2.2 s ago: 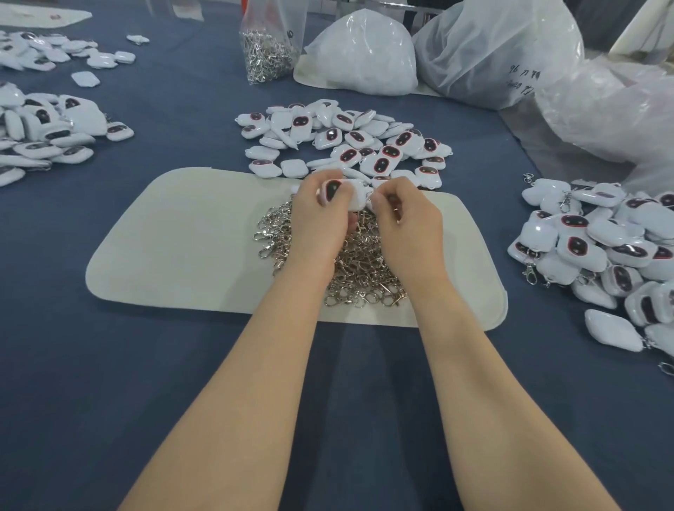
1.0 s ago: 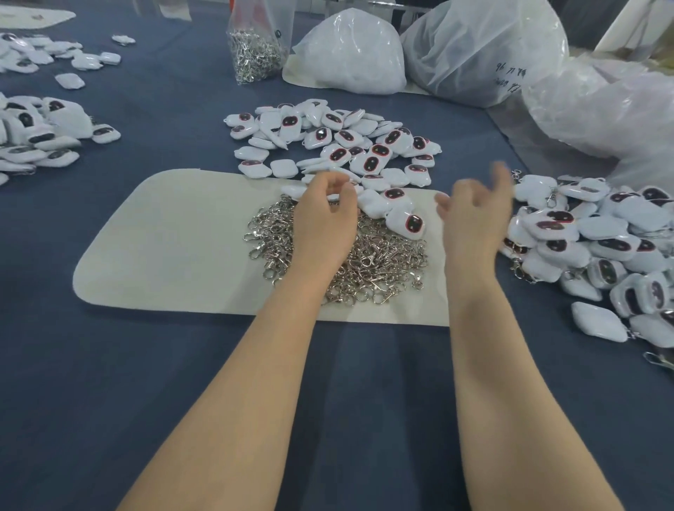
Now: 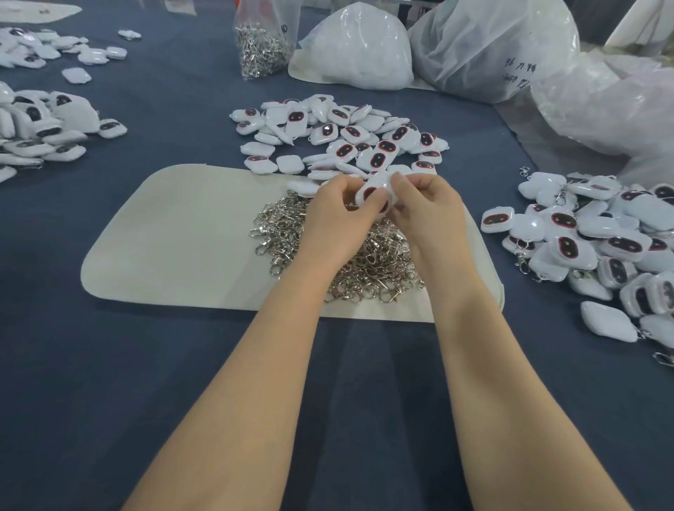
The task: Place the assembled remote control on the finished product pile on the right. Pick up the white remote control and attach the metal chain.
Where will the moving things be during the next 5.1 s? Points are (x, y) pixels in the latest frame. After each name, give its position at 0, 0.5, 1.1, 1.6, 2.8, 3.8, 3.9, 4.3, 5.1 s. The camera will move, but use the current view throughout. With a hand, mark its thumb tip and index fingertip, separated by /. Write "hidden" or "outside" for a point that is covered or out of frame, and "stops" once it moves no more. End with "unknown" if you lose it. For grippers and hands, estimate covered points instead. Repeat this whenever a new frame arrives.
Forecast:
white remote control with dark red buttons: (374, 194) (351, 183) (344, 195) (350, 201) (341, 194) (355, 206) (352, 203) (347, 200) (353, 204)
metal chain with clasp: hidden (373, 219) (384, 196) (382, 197) (366, 188) (373, 190) (377, 184) (369, 190) (374, 201)
left hand: (384, 186)/(374, 188) (351, 174)/(348, 168) (367, 193)/(364, 182) (374, 198)/(375, 196) (357, 187)/(362, 185) (369, 195)/(369, 196) (366, 192)/(369, 199) (359, 188)/(365, 194) (355, 192)/(359, 193)
right hand: (394, 175)/(396, 181) (375, 220)/(374, 222) (401, 183)/(393, 183) (401, 185)/(392, 181) (369, 191)/(369, 190) (384, 189)/(375, 176) (382, 187)/(377, 173) (373, 194)/(375, 188) (370, 202)/(371, 197)

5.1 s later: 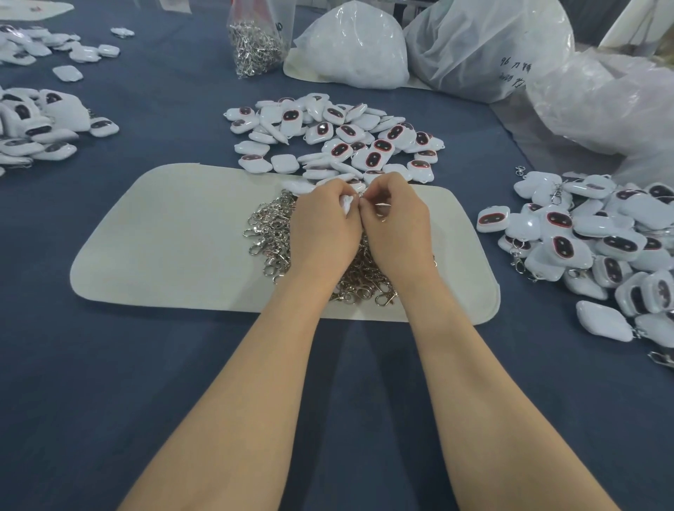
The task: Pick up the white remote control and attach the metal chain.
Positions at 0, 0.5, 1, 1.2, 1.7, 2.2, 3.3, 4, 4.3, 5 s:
metal chain with clasp: (369, 200) (364, 195) (366, 188) (364, 187) (365, 190) (374, 196) (365, 197) (365, 194) (367, 202) (381, 198)
left hand: (349, 190)/(353, 191) (349, 191)/(355, 195) (355, 186)/(359, 193) (355, 187)/(361, 194) (356, 187)/(363, 197) (355, 189)/(369, 197) (350, 191)/(358, 197) (349, 189)/(357, 194) (347, 192)/(356, 199) (346, 184)/(337, 185)
right hand: (365, 201)/(365, 196) (364, 196)/(366, 193) (366, 191)/(370, 190) (369, 189)/(369, 190) (365, 192)/(365, 189) (364, 191)/(369, 190) (362, 197)/(367, 195) (364, 197)/(369, 194) (362, 201)/(365, 201) (384, 198)/(384, 198)

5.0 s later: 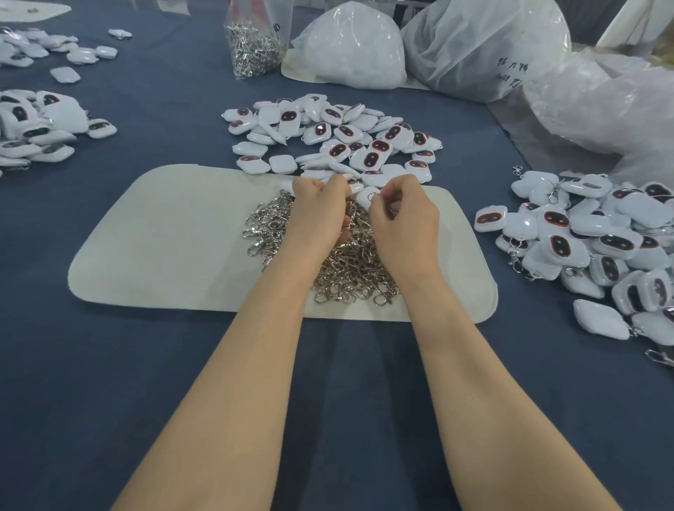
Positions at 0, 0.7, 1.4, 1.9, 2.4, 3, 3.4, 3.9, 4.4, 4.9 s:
white remote control with dark red buttons: (349, 190) (353, 195) (349, 198) (345, 197) (339, 193) (346, 198) (348, 197) (341, 184) (337, 182) (332, 192)
metal chain with clasp: (378, 197) (382, 197) (374, 194) (366, 199) (358, 190) (364, 178) (366, 183) (366, 182) (364, 183) (352, 184)
left hand: (343, 184)/(334, 185) (362, 190)/(362, 191) (355, 185)/(351, 186) (350, 190)/(343, 187) (336, 184)/(345, 187) (349, 186)/(357, 190) (352, 188)/(357, 193) (352, 172)/(351, 164) (338, 167)/(342, 165) (331, 185)/(329, 189)
right hand: (380, 197)/(380, 197) (382, 197)/(384, 197) (375, 196)/(375, 196) (369, 207)/(363, 207) (360, 196)/(349, 188) (367, 181)/(363, 179) (366, 175)/(363, 179) (374, 183)/(369, 194) (364, 189)/(360, 189) (350, 190)/(350, 184)

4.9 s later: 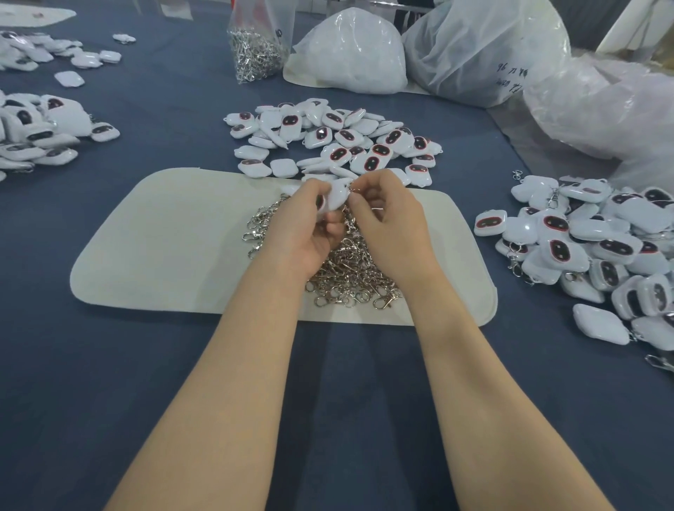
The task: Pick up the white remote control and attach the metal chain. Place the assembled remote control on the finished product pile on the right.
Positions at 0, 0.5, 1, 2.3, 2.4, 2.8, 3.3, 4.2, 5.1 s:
white remote control with dark red buttons: (333, 196) (335, 196) (330, 196) (440, 171) (524, 197) (509, 203) stops
white remote control with dark red buttons: hidden hidden hidden (399, 200) (399, 200) (397, 196) (390, 205) (324, 186) (339, 193)
metal chain with clasp: (353, 189) (355, 188) (352, 191) (421, 194) (487, 166) hidden hidden hidden hidden
left hand: (332, 189)/(330, 193) (336, 190)/(340, 192) (325, 188)/(331, 188) (351, 176)/(350, 168) (348, 177)/(350, 169) (344, 180)/(349, 173) (344, 182)/(350, 179) (336, 175)/(320, 172) (332, 188)/(352, 173)
right hand: (351, 194)/(351, 189) (353, 193)/(354, 181) (354, 195)/(350, 196) (442, 173)/(433, 187) (487, 172)/(470, 181) (388, 218)/(385, 195) (386, 221)/(380, 197) (355, 204)/(359, 189) (380, 191)/(374, 186)

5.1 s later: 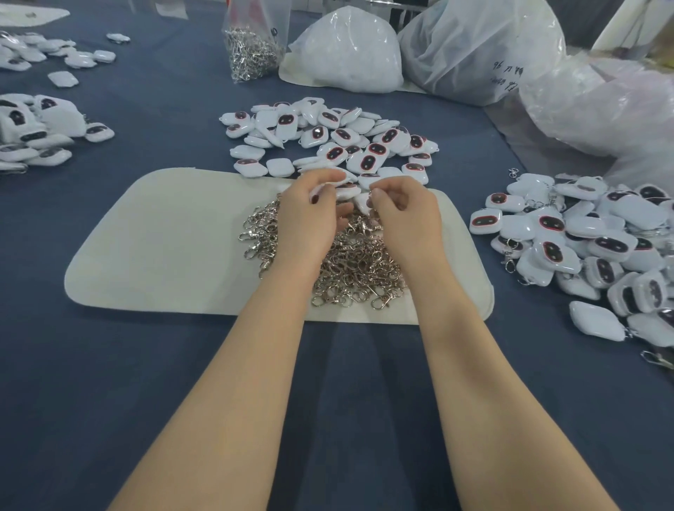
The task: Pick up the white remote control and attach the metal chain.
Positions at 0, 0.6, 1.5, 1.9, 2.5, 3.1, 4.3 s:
white remote control with dark red buttons: (334, 192) (334, 190) (318, 184) stops
metal chain with clasp: (370, 200) (371, 189) (359, 196) (353, 191) stops
left hand: (327, 187)/(348, 172) (371, 192)/(368, 196) (350, 190)/(352, 197) (347, 190)/(351, 195) (354, 185)/(349, 192) (345, 187)/(346, 194) (348, 188)/(351, 195)
right hand: (376, 190)/(370, 185) (380, 187)/(373, 174) (373, 177)/(379, 195) (357, 195)/(352, 198) (361, 194)/(352, 196) (362, 199)/(357, 186) (361, 193)/(356, 187)

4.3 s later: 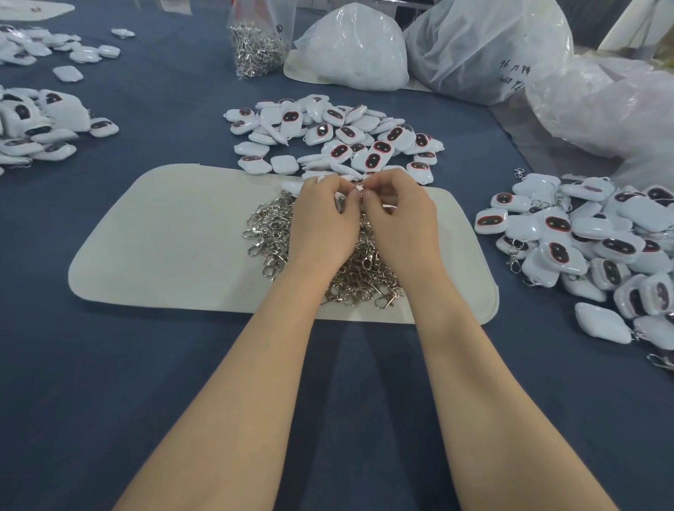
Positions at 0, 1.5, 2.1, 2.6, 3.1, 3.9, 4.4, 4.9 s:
white remote control with dark red buttons: (326, 184) (339, 196) (332, 190) (329, 184) (340, 197) (357, 199) (343, 199) (341, 198)
metal chain with clasp: (360, 189) (366, 191) (367, 197) (368, 195) (364, 195) (387, 199) (374, 194) (364, 192)
left hand: (353, 186)/(356, 193) (360, 194)/(361, 200) (348, 191)/(353, 195) (349, 191)/(355, 195) (347, 190)/(355, 197) (371, 202)/(363, 189) (354, 190)/(367, 190) (355, 191)/(359, 198)
right hand: (366, 191)/(361, 185) (373, 194)/(371, 187) (361, 199)/(362, 192) (363, 195)/(365, 191) (363, 201)/(362, 198) (387, 202)/(383, 194) (376, 195)/(379, 189) (368, 196)/(371, 191)

